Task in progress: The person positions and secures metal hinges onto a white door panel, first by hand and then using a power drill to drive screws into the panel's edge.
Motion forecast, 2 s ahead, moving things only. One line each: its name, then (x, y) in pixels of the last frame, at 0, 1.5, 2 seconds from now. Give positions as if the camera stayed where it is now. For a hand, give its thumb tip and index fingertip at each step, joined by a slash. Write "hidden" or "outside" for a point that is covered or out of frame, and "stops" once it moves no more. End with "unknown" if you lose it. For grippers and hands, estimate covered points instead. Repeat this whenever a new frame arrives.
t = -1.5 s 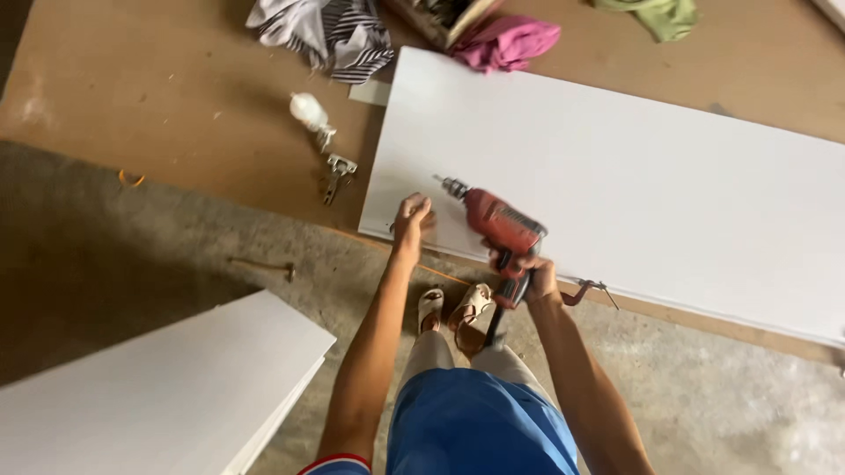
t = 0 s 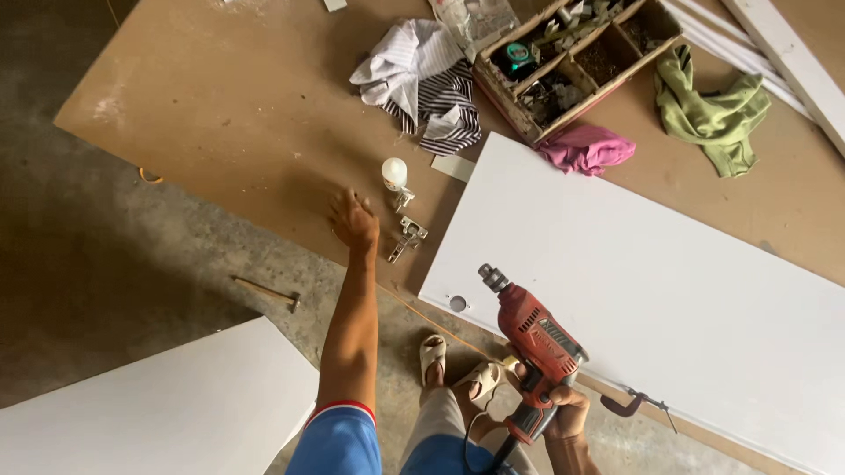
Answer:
red power drill: (539, 338) (625, 445) (630, 449)
left hand: (365, 199)/(355, 197) outside/(539, 456) outside/(539, 462)
right hand: (555, 402)/(536, 350) (664, 470)/(596, 435) (661, 467)/(600, 436)

